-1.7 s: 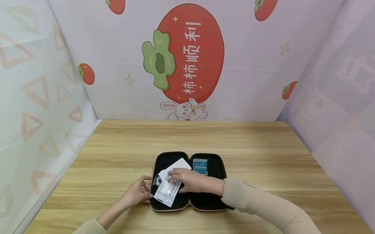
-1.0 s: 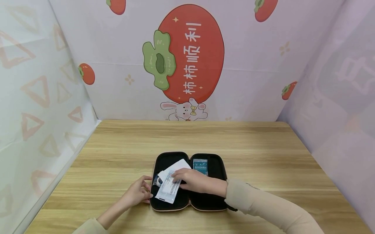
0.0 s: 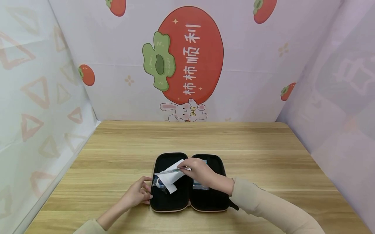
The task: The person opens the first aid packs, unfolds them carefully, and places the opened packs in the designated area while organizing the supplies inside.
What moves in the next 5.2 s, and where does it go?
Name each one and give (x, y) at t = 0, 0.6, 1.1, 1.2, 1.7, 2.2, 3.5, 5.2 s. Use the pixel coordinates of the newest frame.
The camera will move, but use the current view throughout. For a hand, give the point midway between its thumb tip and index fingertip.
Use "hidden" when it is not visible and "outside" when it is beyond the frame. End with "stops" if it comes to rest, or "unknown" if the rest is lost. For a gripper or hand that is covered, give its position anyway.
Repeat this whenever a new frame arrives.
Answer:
teal and white medical packet: (172, 171) (183, 164) (198, 163) (202, 164) (216, 168) (223, 176) (218, 185) (204, 192)
right hand: (179, 171) (189, 165) (204, 163) (207, 163) (222, 167) (230, 175) (223, 182) (209, 189)

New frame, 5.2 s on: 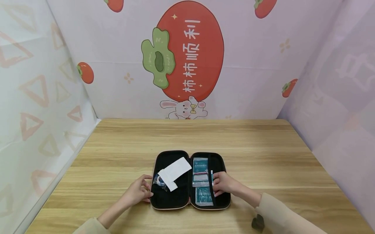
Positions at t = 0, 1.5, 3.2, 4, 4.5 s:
right hand: (210, 187) (209, 175) (179, 172) (177, 172) (176, 171)

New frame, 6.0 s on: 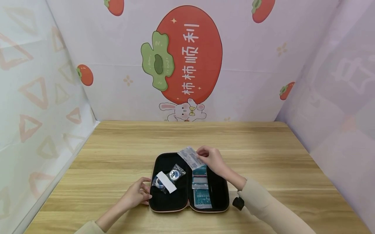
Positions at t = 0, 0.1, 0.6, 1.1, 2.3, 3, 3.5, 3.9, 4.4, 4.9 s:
wide white dressing packet: (191, 158) (194, 157) (204, 158) (214, 162) (220, 169) (216, 170) (214, 170) (212, 172) (213, 178) hidden
right hand: (196, 156) (199, 156) (211, 157) (222, 160) (227, 168) (222, 168) (219, 169) (214, 171) (210, 171) (211, 172)

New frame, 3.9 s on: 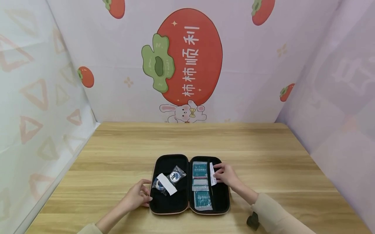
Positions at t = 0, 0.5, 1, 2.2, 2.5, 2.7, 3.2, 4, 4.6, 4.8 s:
right hand: (214, 172) (211, 173) (211, 173) (191, 174) (181, 177) (176, 179) (167, 185) stops

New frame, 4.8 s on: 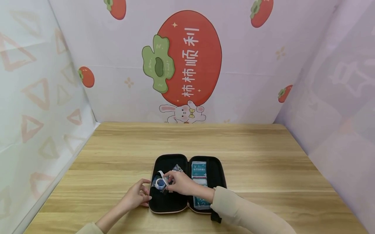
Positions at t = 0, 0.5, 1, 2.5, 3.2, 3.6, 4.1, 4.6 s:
narrow white wrapped adhesive bandage: (165, 179) (168, 182) (176, 177) (207, 176) (215, 181) (215, 184) (215, 187) (214, 189)
right hand: (164, 184) (174, 180) (182, 178) (210, 179) (219, 185) (219, 188) (218, 191) (216, 194)

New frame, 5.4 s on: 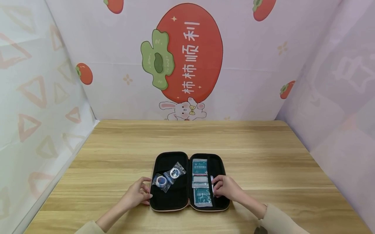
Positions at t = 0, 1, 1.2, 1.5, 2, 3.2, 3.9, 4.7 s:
narrow white wrapped adhesive bandage: (213, 186) (212, 178) (212, 177) (211, 177) hidden hidden hidden hidden
right hand: (213, 190) (214, 181) (215, 178) (214, 176) (218, 174) (225, 180) stops

